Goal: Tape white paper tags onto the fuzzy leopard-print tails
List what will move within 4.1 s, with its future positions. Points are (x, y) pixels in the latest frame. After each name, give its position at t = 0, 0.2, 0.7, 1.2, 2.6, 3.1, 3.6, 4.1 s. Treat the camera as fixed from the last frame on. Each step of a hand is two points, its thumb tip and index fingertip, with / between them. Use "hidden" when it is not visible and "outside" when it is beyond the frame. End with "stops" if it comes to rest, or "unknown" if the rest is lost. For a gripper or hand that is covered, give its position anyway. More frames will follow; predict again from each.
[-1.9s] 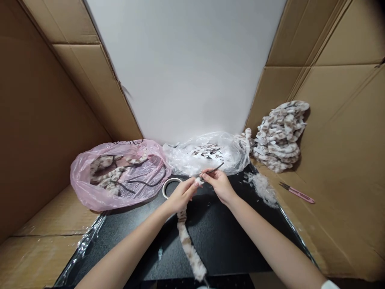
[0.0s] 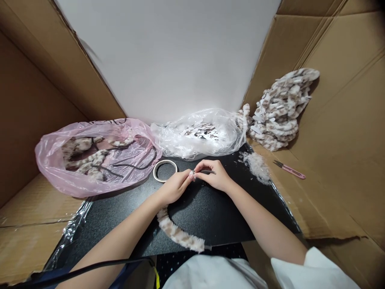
fuzzy leopard-print tail with black cord: (165, 224) (166, 224) (164, 224) (163, 225) (161, 228) (159, 228) (157, 230) (156, 231)

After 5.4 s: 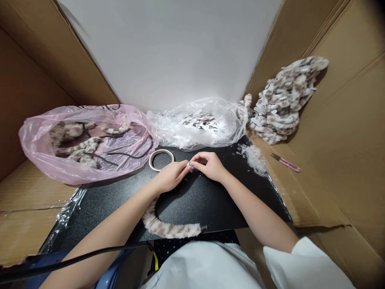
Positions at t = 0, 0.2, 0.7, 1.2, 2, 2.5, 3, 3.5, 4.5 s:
fuzzy leopard-print tail with black cord: (150, 222) (150, 222) (150, 219) (152, 211) (180, 190) (188, 184) (201, 194) (171, 189) (166, 190)
left hand: (192, 167)/(189, 174) (192, 166)/(188, 174) (155, 150)/(150, 160) (193, 226)/(194, 219) (161, 194)/(156, 195) (151, 217)/(158, 191) (161, 196)/(158, 207) (117, 192)/(107, 207) (125, 191)/(120, 176)
right hand: (190, 164)/(190, 165) (189, 163)/(187, 165) (197, 244)/(200, 224) (198, 218)/(202, 227) (213, 196)/(210, 179) (175, 189)/(182, 194) (164, 191)/(166, 192) (187, 186)/(194, 191) (217, 190)/(213, 176)

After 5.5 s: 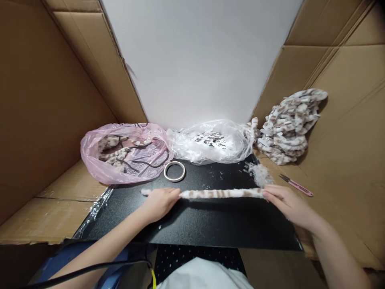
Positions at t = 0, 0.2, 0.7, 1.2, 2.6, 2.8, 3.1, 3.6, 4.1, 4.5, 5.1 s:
fuzzy leopard-print tail with black cord: (205, 193) (203, 191) (175, 187) (203, 185) (191, 186) (190, 185) (193, 182) stops
left hand: (178, 196)/(174, 203) (157, 193)/(152, 201) (138, 157)/(139, 157) (208, 180)/(206, 182) (206, 185)/(200, 189) (205, 180)/(202, 180) (204, 178)/(200, 173) (204, 179)/(202, 176) (201, 176)/(200, 177) (203, 179)/(202, 179) (204, 179)/(203, 178)
right hand: (261, 192)/(274, 205) (269, 190)/(281, 203) (226, 182)/(223, 180) (207, 175)/(206, 178) (205, 186)/(203, 183) (203, 186)/(202, 183) (202, 187)/(202, 174) (206, 181)/(204, 182) (215, 172)/(213, 172) (206, 183)/(208, 178) (206, 180)/(205, 181)

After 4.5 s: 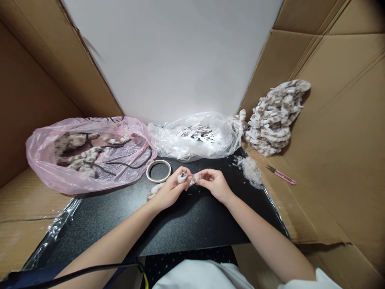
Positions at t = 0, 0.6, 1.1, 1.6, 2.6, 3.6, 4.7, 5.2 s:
fuzzy leopard-print tail with black cord: (176, 183) (178, 183) (181, 177) (179, 174) (174, 172) (175, 173) (175, 184) (174, 177)
left hand: (191, 179)/(190, 178) (192, 178)/(191, 177) (191, 177)/(186, 185) (185, 175)/(177, 184) (175, 170)/(167, 179) (177, 170)/(168, 179) (189, 180)/(188, 188) (186, 173)/(186, 179)
right hand: (194, 182)/(196, 177) (194, 180)/(193, 180) (206, 167)/(205, 163) (209, 165)/(209, 162) (212, 163)/(211, 163) (246, 151)/(244, 151) (190, 183)/(190, 179) (201, 173)/(201, 171)

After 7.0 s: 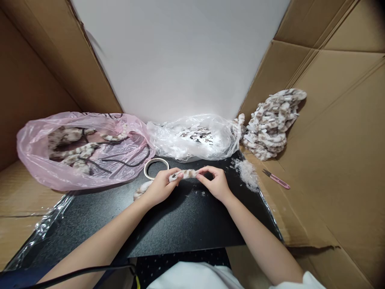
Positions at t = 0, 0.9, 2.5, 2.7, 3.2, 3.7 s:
fuzzy leopard-print tail with black cord: (173, 177) (175, 172) (171, 167) (157, 161) (138, 164) (142, 164)
left hand: (184, 174)/(183, 180) (172, 169)/(169, 176) (167, 163)/(164, 167) (159, 155)/(154, 162) (133, 141)/(127, 157) (137, 145)/(129, 157)
right hand: (197, 176)/(196, 175) (207, 174)/(209, 171) (204, 168)/(199, 171) (204, 169)/(198, 168) (202, 186)/(206, 169) (174, 193)/(178, 172)

